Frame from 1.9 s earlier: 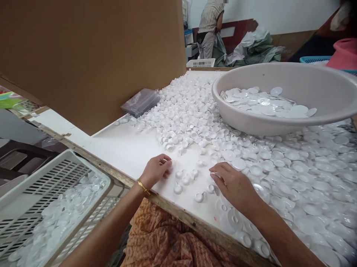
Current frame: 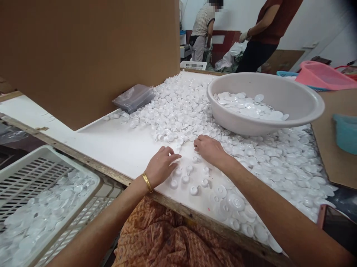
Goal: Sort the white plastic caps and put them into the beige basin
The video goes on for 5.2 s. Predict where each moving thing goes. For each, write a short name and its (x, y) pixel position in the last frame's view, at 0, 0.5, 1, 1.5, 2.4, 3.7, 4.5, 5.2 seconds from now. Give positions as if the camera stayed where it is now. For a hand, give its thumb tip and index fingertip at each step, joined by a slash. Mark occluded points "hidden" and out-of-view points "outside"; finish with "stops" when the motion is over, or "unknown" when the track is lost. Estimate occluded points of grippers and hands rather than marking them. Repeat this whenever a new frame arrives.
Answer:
white plastic cap: hidden hidden hidden hidden hidden (190, 155) (161, 157) hidden
left hand: (176, 163)/(181, 157) (183, 153)/(179, 159) (180, 150)/(180, 147) (182, 142)/(181, 145) (182, 150)/(185, 152) (191, 156)/(189, 155) (165, 153)/(161, 147) (190, 152)/(190, 157)
right hand: (198, 148)/(196, 149) (199, 149)/(198, 151) (215, 153)/(213, 153) (221, 155)/(218, 152) (227, 162)/(226, 165) (195, 166)/(191, 166) (223, 160)/(216, 156) (196, 157)/(197, 165)

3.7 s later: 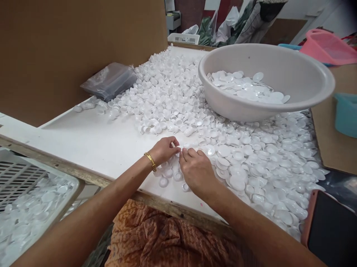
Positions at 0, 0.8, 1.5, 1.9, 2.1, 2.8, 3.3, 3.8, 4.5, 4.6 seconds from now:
white plastic cap: (180, 150) (144, 155) hidden hidden hidden hidden hidden (135, 154) stops
white plastic cap: hidden hidden (181, 151) (182, 153) (182, 156) (180, 152) (182, 158) (179, 158) stops
left hand: (181, 150)/(179, 149) (150, 149)/(147, 142) (180, 146)/(180, 151) (181, 151)/(179, 153) (182, 152)/(179, 153) (181, 148)/(177, 149) (181, 155)/(176, 154) (178, 153)/(174, 155) (181, 152)/(176, 153) (183, 152)/(180, 153)
right hand: (186, 161)/(182, 161) (218, 153)/(210, 148) (186, 152)/(188, 161) (185, 150)/(187, 155) (183, 153)/(185, 153) (182, 147)/(183, 147) (184, 154)/(184, 152) (181, 160)/(184, 153) stops

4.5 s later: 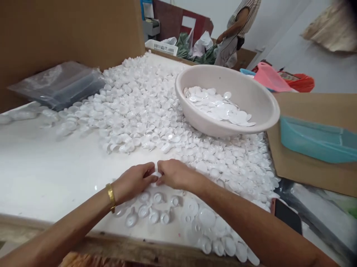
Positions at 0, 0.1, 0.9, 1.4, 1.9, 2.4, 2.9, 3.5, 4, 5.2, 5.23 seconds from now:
white plastic cap: (157, 176) (156, 178) (62, 201) stops
white plastic cap: hidden hidden hidden (164, 190) (161, 188) (158, 189) (155, 190) (156, 190) (156, 193) (142, 191) (142, 191)
left hand: (156, 178)/(151, 180) (158, 179)/(155, 179) (168, 186)/(169, 182) (164, 184)/(158, 184) (161, 184)/(156, 184) (158, 186)/(154, 185) (153, 188)/(152, 183) (154, 189)/(152, 184) (157, 187)/(150, 191) (142, 183)/(141, 192) (141, 182)/(139, 192)
right hand: (156, 185)/(159, 176) (155, 187)/(159, 176) (197, 180)/(194, 181) (165, 183)/(166, 180) (163, 186)/(162, 179) (161, 187)/(160, 182) (162, 187)/(160, 182) (160, 190)/(160, 183) (160, 189)/(162, 182) (148, 183)/(144, 175) (148, 183)/(144, 174)

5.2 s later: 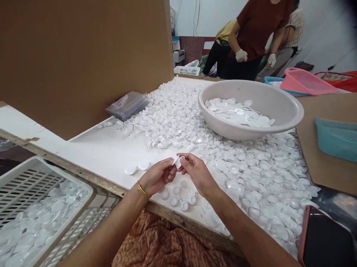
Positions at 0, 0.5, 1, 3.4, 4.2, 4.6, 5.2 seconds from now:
white plastic cap: (177, 162) (175, 158) (146, 175) (145, 173) (145, 173) (145, 173) hidden
white plastic cap: hidden hidden hidden hidden (214, 160) (187, 165) (179, 168)
left hand: (176, 160)/(174, 166) (173, 156)/(167, 162) (143, 168)/(137, 177) (149, 142)/(151, 139) (197, 164)/(196, 167) (177, 161)/(176, 167) (177, 166)/(175, 166)
right hand: (180, 159)/(177, 156) (181, 159)/(177, 151) (221, 166)/(217, 164) (227, 165)/(225, 160) (216, 157)/(215, 156) (191, 164)/(188, 160) (181, 164)/(178, 162)

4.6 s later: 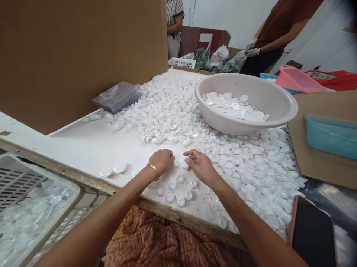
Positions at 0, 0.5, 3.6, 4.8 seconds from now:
beige plastic basin: (245, 103) (245, 103) (245, 103) (229, 87)
flat brown cardboard sheet: (326, 139) (326, 139) hidden outside
white plastic cap: (184, 161) (174, 163) hidden hidden
left hand: (172, 157)/(172, 162) (173, 162)/(171, 162) (222, 114)/(204, 115) (204, 115)/(199, 105)
right hand: (188, 159)/(185, 156) (176, 159)/(173, 157) unknown

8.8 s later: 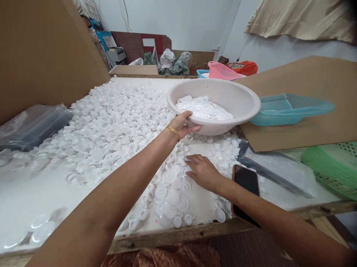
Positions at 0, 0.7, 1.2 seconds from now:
left hand: (194, 113)/(191, 112) (167, 205)/(173, 194) (141, 195)/(148, 186)
right hand: (189, 171)/(186, 162) (185, 189)/(183, 188) (156, 188)/(152, 184)

